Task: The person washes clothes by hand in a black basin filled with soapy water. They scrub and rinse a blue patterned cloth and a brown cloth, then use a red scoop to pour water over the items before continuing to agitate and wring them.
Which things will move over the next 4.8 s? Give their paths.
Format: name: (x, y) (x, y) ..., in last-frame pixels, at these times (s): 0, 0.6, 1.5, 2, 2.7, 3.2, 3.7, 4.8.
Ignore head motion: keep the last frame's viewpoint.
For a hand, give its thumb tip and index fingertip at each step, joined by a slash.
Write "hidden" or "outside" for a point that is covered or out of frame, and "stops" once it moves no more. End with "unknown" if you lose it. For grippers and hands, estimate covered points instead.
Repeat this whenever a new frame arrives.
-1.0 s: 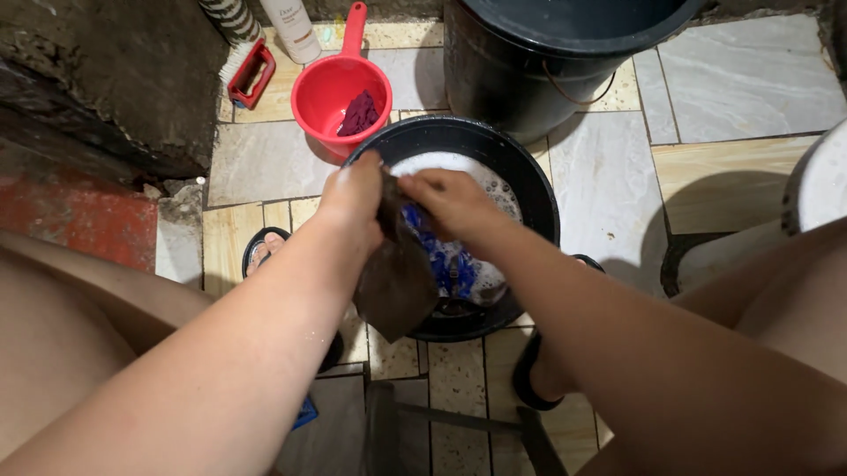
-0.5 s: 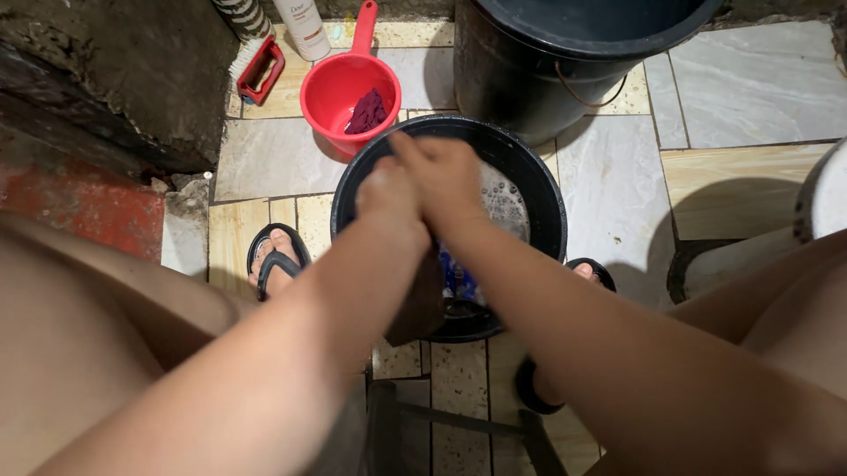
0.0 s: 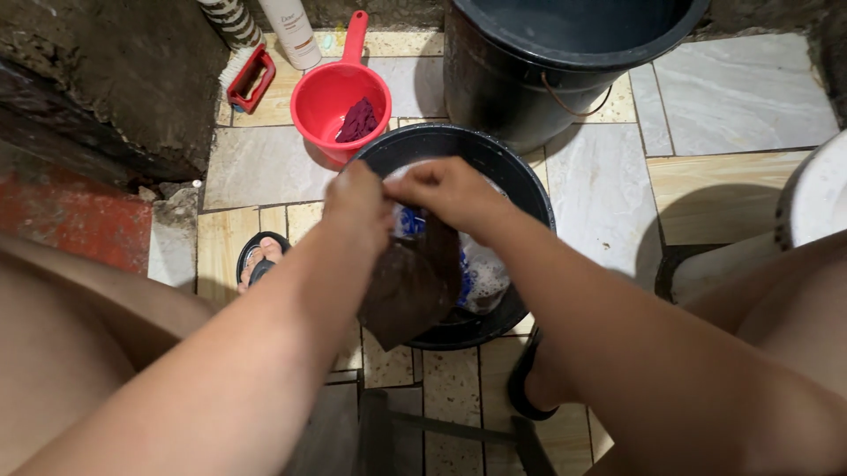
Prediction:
brown cloth: (410, 278) (417, 285) (422, 254) (427, 282) (404, 261) (422, 282) (428, 278) (412, 260)
left hand: (359, 160)/(380, 174) (395, 185)/(399, 190) (389, 201)/(385, 229) (390, 178)/(408, 187) (392, 162)/(391, 190) (401, 171)/(415, 185) (395, 168)/(409, 184) (381, 191)/(390, 207)
right hand: (399, 191)/(407, 203) (368, 165)/(394, 194) (527, 105)/(512, 142) (377, 169)/(393, 193) (447, 111)/(438, 153) (363, 152)/(375, 168) (377, 146)/(389, 169) (407, 183)/(403, 201)

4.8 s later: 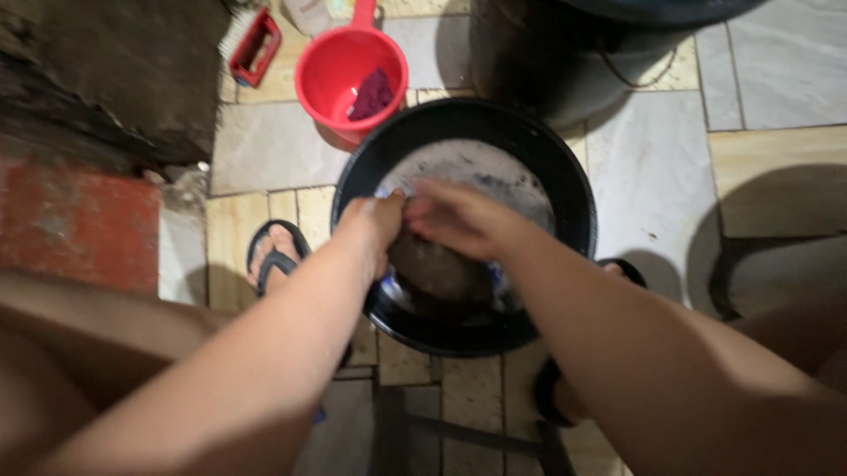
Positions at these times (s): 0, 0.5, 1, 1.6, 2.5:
brown cloth: (437, 271) (433, 265) (446, 270) (470, 287) (443, 299)
left hand: (403, 193)/(413, 211) (403, 189)/(416, 215) (444, 207)/(422, 198) (460, 237)/(468, 240) (406, 165)/(418, 162)
right hand: (432, 182)/(427, 203) (493, 210)/(485, 213) (429, 178)/(427, 215) (462, 230)/(476, 235) (367, 161)/(375, 164)

